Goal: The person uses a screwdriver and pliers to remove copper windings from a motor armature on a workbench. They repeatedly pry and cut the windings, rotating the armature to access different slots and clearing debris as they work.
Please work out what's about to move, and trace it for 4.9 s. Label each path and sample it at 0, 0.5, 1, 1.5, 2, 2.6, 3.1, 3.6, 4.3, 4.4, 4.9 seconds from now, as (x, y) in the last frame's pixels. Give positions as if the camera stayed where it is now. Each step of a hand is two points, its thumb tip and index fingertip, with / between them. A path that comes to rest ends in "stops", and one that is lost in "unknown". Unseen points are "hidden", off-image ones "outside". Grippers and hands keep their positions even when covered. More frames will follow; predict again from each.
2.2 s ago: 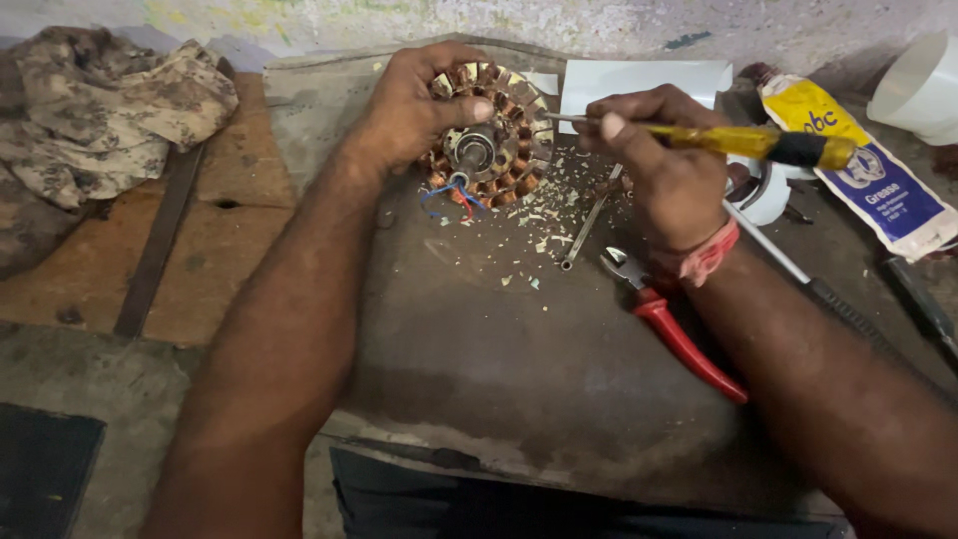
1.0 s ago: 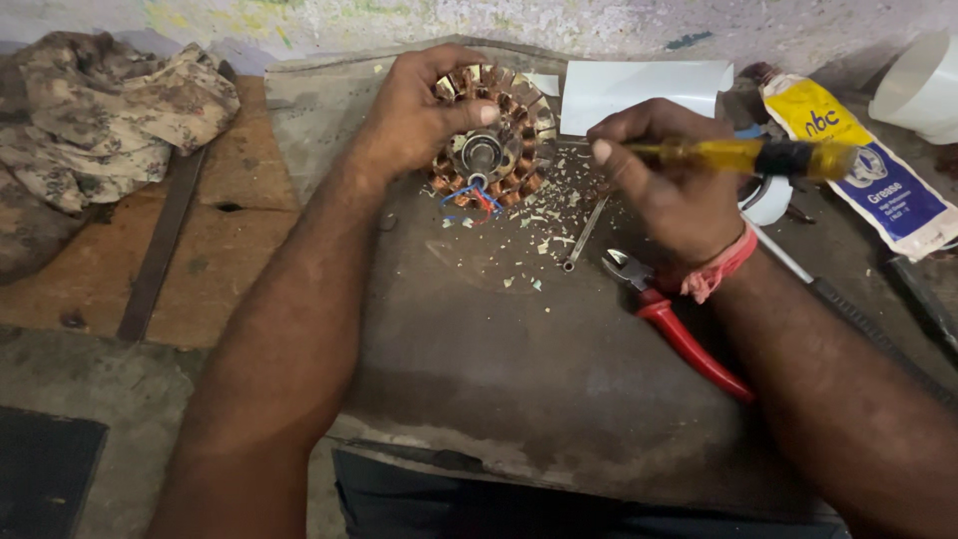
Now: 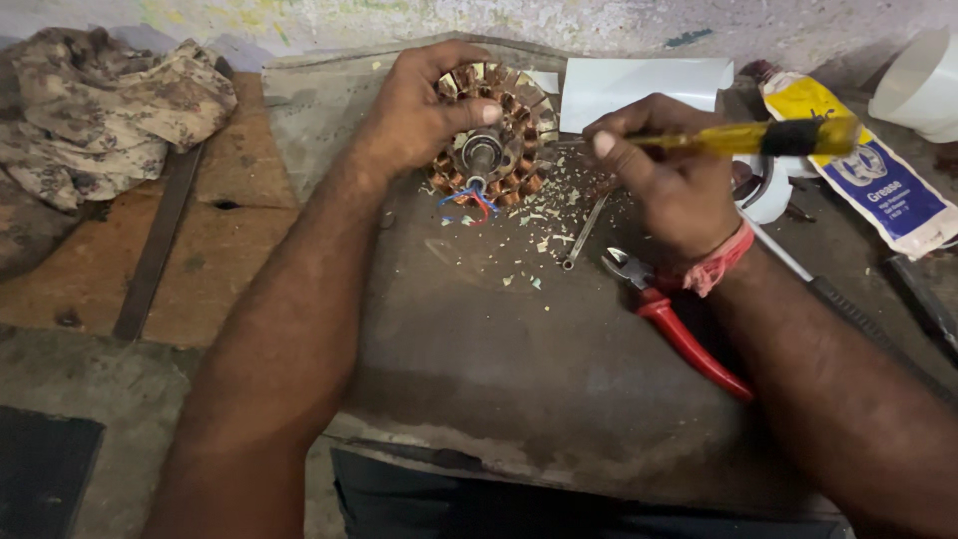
motor armature with copper windings: (489, 138) (501, 137) (523, 136) (534, 136) (530, 151) (530, 147) (552, 155) (554, 170) (520, 136) (512, 136) (496, 159)
yellow-handled screwdriver: (718, 139) (811, 90) (650, 135) (653, 152) (664, 154) stops
red-handled cutting pliers: (659, 304) (659, 304) (659, 304) (659, 304) (685, 308) (704, 292) (721, 291) (735, 277) (683, 248) (678, 255) (692, 252)
left hand: (500, 113)/(501, 66) (509, 116)/(498, 64) (527, 145)/(542, 96) (537, 181)/(542, 111) (520, 120)/(510, 128) (537, 111)/(510, 151) (558, 126)/(542, 128) (580, 150)/(544, 112) (529, 106)/(527, 35) (513, 106)/(520, 59) (554, 140)/(542, 104)
right hand: (602, 143)/(610, 139) (707, 99)/(702, 106) (652, 164)/(666, 128) (665, 170)/(686, 129) (679, 355)/(713, 293) (704, 331)/(731, 305) (716, 326)/(741, 305) (713, 312)/(753, 295) (674, 301)/(705, 223) (666, 301)/(703, 220) (667, 284)/(709, 233)

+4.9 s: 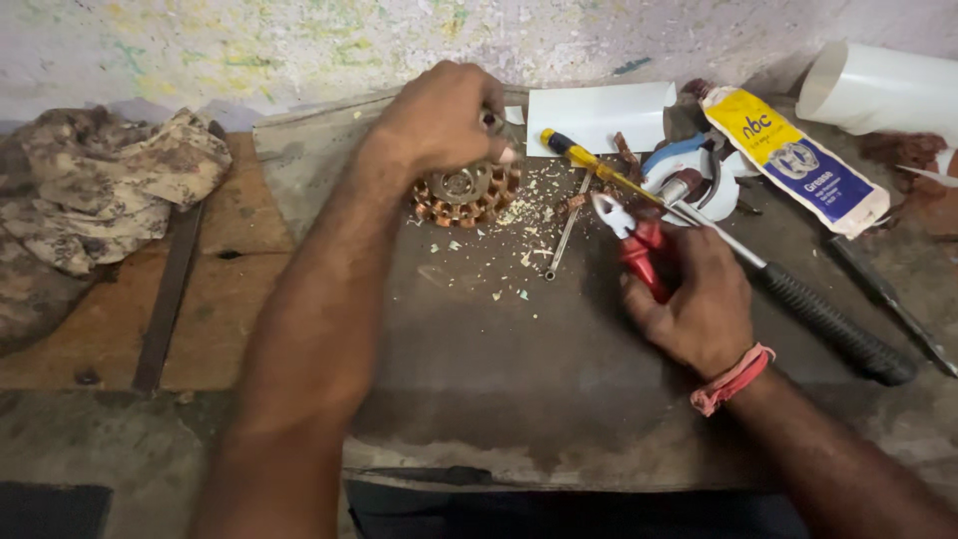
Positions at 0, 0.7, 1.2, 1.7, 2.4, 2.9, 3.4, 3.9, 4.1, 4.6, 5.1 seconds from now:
motor armature with copper windings: (465, 180) (510, 179) (512, 176) (512, 176) (520, 178) (523, 182) (527, 187) stops
red-handled cutting pliers: (644, 247) (692, 210) (689, 125) (655, 140) (630, 154) (654, 155) (664, 171) (656, 174) (667, 198) (669, 211) (660, 200)
left hand: (516, 159)/(502, 128) (527, 129)/(518, 120) (539, 131)/(540, 111) (544, 132)/(543, 109) (540, 138)/(542, 116) (542, 142)/(546, 123) (557, 156)/(567, 131) (557, 156)/(567, 131) (558, 155)/(564, 137) (561, 163)/(568, 143) (563, 167)/(568, 141)
right hand: (629, 280)/(660, 231) (652, 250)/(678, 235) (704, 155)/(681, 123) (665, 182)/(678, 143) (636, 191)/(635, 174) (685, 168)/(672, 125) (676, 200)/(687, 190) (658, 217)/(658, 212) (678, 243)/(657, 199) (680, 255)/(679, 234) (653, 232)/(664, 219)

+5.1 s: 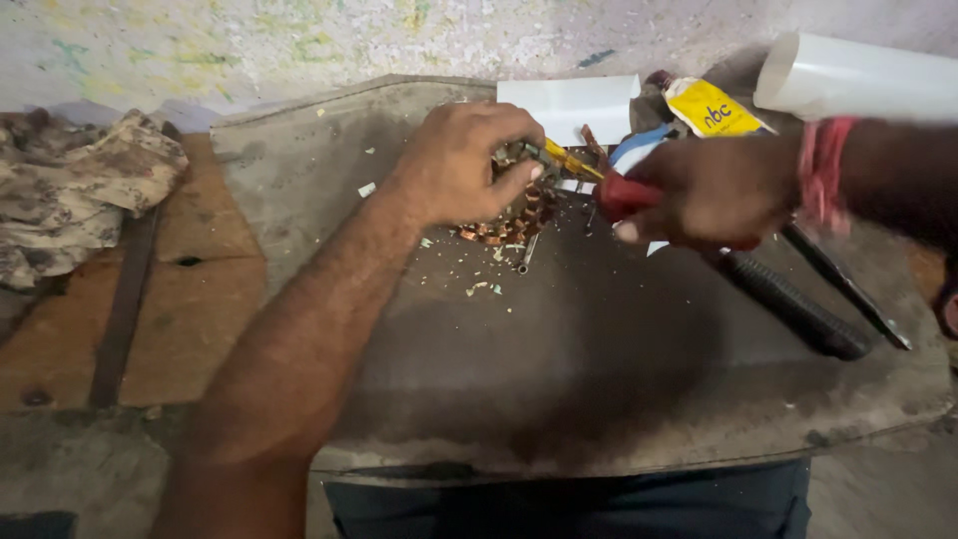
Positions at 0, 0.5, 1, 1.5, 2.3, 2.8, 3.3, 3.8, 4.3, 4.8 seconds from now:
motor armature with copper windings: (501, 192) (499, 192) (502, 193) (501, 193) (505, 193) (494, 193) (487, 186) (479, 184) (499, 149) (507, 164)
red-handled cutting pliers: (623, 196) (607, 188) (613, 195) (619, 184) (622, 202) (616, 200) (589, 139) (669, 134) (634, 192) (626, 210)
left hand: (529, 168)/(532, 143) (529, 149)/(523, 144) (530, 153)/(524, 137) (543, 167)/(536, 153) (541, 171)/(533, 152) (534, 158)/(529, 142) (525, 144)/(526, 130) (503, 122)/(502, 110) (498, 127)/(493, 115) (533, 179)/(524, 152)
right hand: (619, 230)/(628, 216) (607, 247)/(628, 219) (627, 239)/(615, 201) (624, 210)/(632, 218) (623, 229)/(640, 247) (628, 233)/(619, 191) (631, 146)/(626, 104) (627, 198)/(636, 165) (598, 242)/(606, 218) (652, 263)/(618, 244)

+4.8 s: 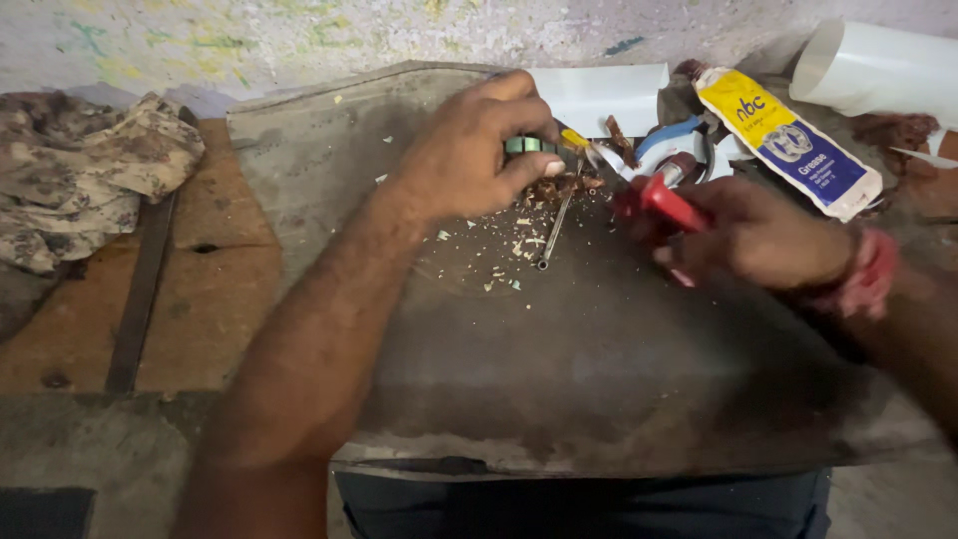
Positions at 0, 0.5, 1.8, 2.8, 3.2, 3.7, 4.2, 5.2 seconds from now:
motor armature with copper windings: (530, 156) (529, 164) (504, 130) (492, 135) (492, 137) (476, 147) stops
yellow-handled screwdriver: (585, 147) (585, 147) (585, 147) (585, 147) (602, 124) (711, 105) (664, 154) (739, 100)
red-handled cutting pliers: (653, 207) (651, 218) (630, 158) (623, 257) stops
left hand: (557, 172)/(549, 143) (557, 176)/(554, 146) (540, 74)/(519, 91) (511, 93)/(497, 100) (507, 108)/(510, 91) (510, 77)/(502, 91) (515, 80)/(503, 109) (520, 97)/(524, 82)
right hand: (679, 263)/(643, 241) (686, 266)/(678, 255) (666, 208)/(651, 166) (632, 197)/(646, 179) (617, 162)/(622, 160) (605, 98)/(635, 85) (572, 128)/(587, 127) (625, 116)/(631, 115)

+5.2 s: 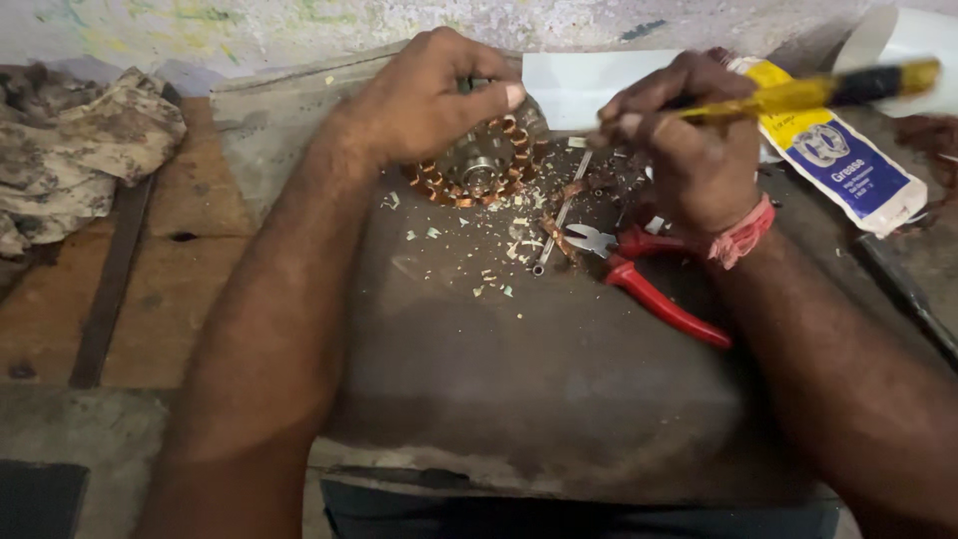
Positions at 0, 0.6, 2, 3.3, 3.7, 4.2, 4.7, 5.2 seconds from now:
motor armature with copper windings: (477, 148) (483, 145) (484, 149) (494, 143) stops
yellow-handled screwdriver: (766, 100) (694, 169) (675, 194) (650, 222) (650, 214) (713, 147) (661, 195) (704, 148)
left hand: (529, 93)/(535, 77) (521, 97)/(503, 92) (521, 110)/(512, 97) (510, 81)/(491, 87) (520, 83)/(498, 84) (518, 74)/(489, 79) (519, 78)/(495, 83) (519, 80)/(494, 88)
right hand: (641, 116)/(648, 116) (592, 125)/(614, 128) (585, 131)/(596, 153) (571, 141)/(584, 150) (576, 138)/(584, 143) (610, 96)/(599, 114) (575, 124)/(582, 136) (587, 111)/(601, 126)

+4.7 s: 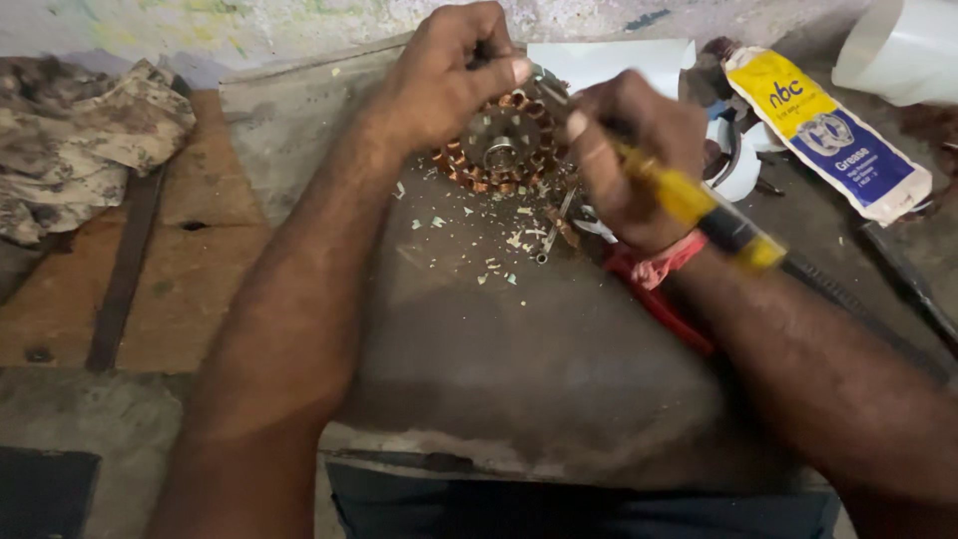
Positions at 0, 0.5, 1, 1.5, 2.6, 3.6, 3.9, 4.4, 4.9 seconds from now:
yellow-handled screwdriver: (665, 183) (708, 135) (646, 196) (676, 178) (641, 225) (751, 174) (644, 203) (639, 192) (724, 50)
left hand: (522, 69)/(497, 73) (522, 71)/(497, 79) (506, 62)/(508, 72) (519, 56)/(514, 67) (520, 56)/(491, 90) (523, 54)/(484, 93) (524, 54)/(485, 84) (521, 56)/(487, 80) (502, 62)/(490, 73)
right hand: (578, 112)/(586, 125) (590, 99)/(604, 115) (582, 143)/(582, 139) (588, 134)/(591, 137) (558, 163)/(566, 166) (620, 103)/(626, 113) (565, 131)/(572, 134) (560, 128)/(569, 129) (697, 79)/(714, 45)

